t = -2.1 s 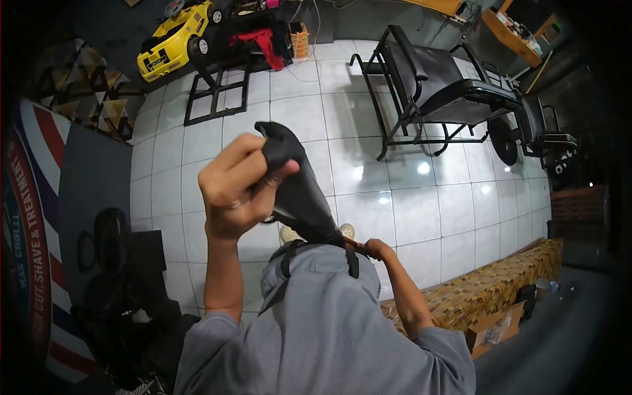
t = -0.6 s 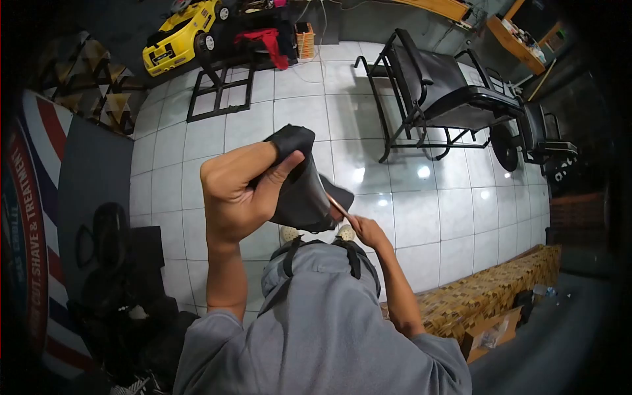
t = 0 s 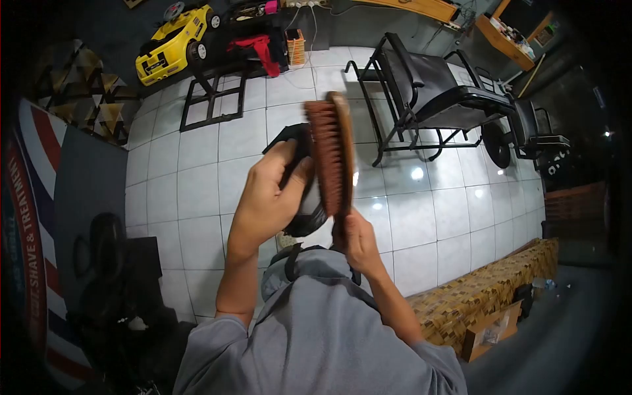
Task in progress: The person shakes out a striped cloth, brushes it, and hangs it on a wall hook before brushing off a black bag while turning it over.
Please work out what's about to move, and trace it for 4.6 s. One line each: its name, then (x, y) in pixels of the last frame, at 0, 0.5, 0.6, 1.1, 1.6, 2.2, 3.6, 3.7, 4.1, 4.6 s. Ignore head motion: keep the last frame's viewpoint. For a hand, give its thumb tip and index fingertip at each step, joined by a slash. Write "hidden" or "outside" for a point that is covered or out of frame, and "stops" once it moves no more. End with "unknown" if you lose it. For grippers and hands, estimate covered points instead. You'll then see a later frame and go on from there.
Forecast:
black bag: (301, 188) (280, 168) (282, 162) (279, 158) (277, 154) (292, 144) (283, 137) (281, 122) (281, 119) (270, 124)
wooden brush with brown bristles: (334, 160) (335, 230) (333, 201) (327, 192) (333, 152) (337, 240) (351, 161) (333, 183) (332, 225) (327, 166)
left hand: (305, 158)/(300, 165) (279, 151)/(289, 144) (286, 156)/(295, 142) (277, 130)/(286, 106) (302, 156)/(287, 121) (303, 135)/(288, 89) (309, 137)/(272, 100) (303, 127)/(269, 91) (279, 110)/(238, 84) (296, 128)/(248, 100)
right hand: (348, 213)/(330, 219) (343, 237)/(350, 247) (346, 222)/(345, 235) (336, 213)/(336, 222) (350, 199)/(337, 216) (344, 234)/(351, 241) (364, 205)/(353, 226) (351, 205)/(346, 222) (345, 232)/(349, 242) (353, 205)/(343, 216)

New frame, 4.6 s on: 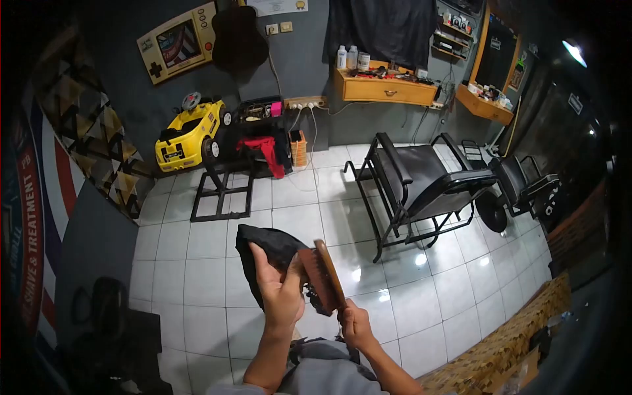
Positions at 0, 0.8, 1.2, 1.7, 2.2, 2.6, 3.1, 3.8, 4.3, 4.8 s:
black bag: (278, 253) (305, 284) (303, 278) (292, 262) (312, 286) (323, 309) (325, 291) (326, 298) (331, 307) (324, 299)
wooden brush with brown bristles: (324, 277) (342, 277) (343, 335) (318, 287) (346, 319) (318, 279) (347, 304) (346, 335) (328, 268) (352, 323)
left hand: (297, 257)/(261, 231) (300, 274)/(277, 246) (292, 266)/(272, 236) (301, 269)/(296, 249) (304, 266)/(301, 245) (312, 272)/(312, 254) (315, 269)/(313, 251) (319, 278)/(324, 262) (324, 277)/(327, 259) (312, 276)/(319, 278)
right hand: (345, 308)/(339, 315) (358, 306)/(346, 322) (351, 335)/(356, 337) (351, 312)/(341, 323) (355, 326)/(358, 336) (346, 308)/(334, 314) (358, 320)/(357, 329) (353, 334)/(359, 340) (354, 301)/(345, 309) (361, 329)/(363, 338)

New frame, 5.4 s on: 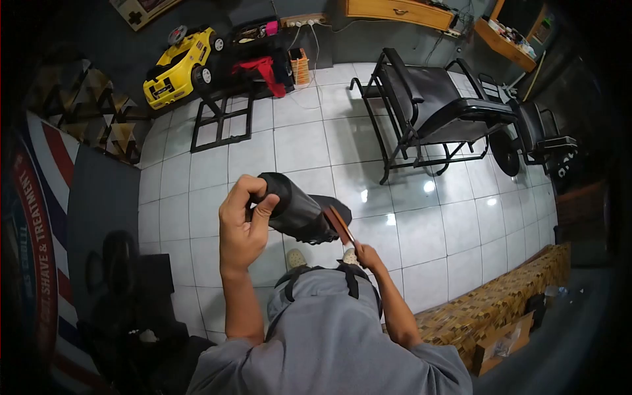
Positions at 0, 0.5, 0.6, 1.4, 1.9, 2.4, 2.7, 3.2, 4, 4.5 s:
black bag: (301, 210) (306, 225) (317, 232) (292, 228) (283, 245) (299, 272) (283, 256) (308, 236) (295, 240) (289, 212)
wooden brush with brown bristles: (339, 225) (323, 196) (299, 201) (307, 192) (341, 258) (322, 246) (333, 250) (340, 196) (331, 212) (338, 220)
left hand: (278, 193)/(266, 195) (287, 212)/(286, 205) (281, 204)/(273, 198) (243, 190)/(246, 193) (220, 251)/(212, 236) (267, 312)/(254, 283) (210, 286)/(202, 258) (295, 252)/(274, 233) (287, 207)/(273, 204) (240, 174)/(231, 170)
right hand: (354, 243)/(357, 256) (352, 232)/(346, 247) (341, 233)/(338, 243) (347, 232)/(341, 247) (354, 257)/(361, 265) (363, 258)/(357, 274) (353, 260)/(358, 271) (358, 232)/(347, 251) (352, 236)/(349, 249) (351, 236)/(356, 246)

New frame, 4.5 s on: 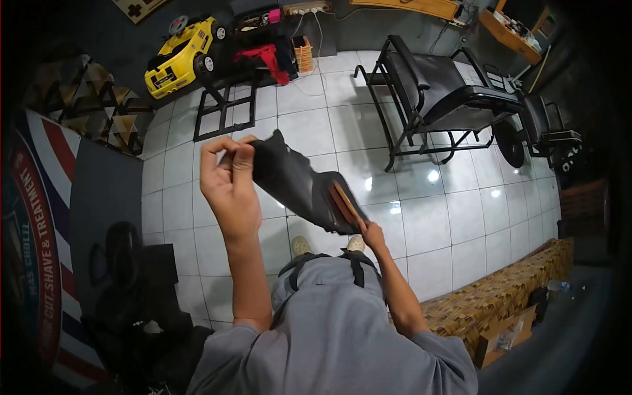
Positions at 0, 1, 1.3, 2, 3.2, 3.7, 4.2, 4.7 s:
black bag: (299, 188) (283, 200) (289, 213) (293, 194) (313, 214) (311, 205) (324, 204) (342, 206)
wooden brush with brown bristles: (345, 204) (346, 241) (344, 191) (362, 240) (317, 176) (358, 237) (349, 161) (376, 158)
left hand: (248, 148)/(238, 145) (221, 171)/(221, 174) (237, 179)/(236, 185) (217, 154)/(211, 157) (301, 165)/(292, 147) (296, 171)/(291, 157) (315, 177)/(307, 165) (332, 204)/(325, 206)
right hand: (358, 221)/(363, 232) (358, 245)/(363, 249) (367, 223)/(363, 238) (369, 247)/(375, 257) (349, 218)/(343, 229) (367, 248)/(374, 258) (328, 226)/(340, 211) (353, 219)/(369, 213)

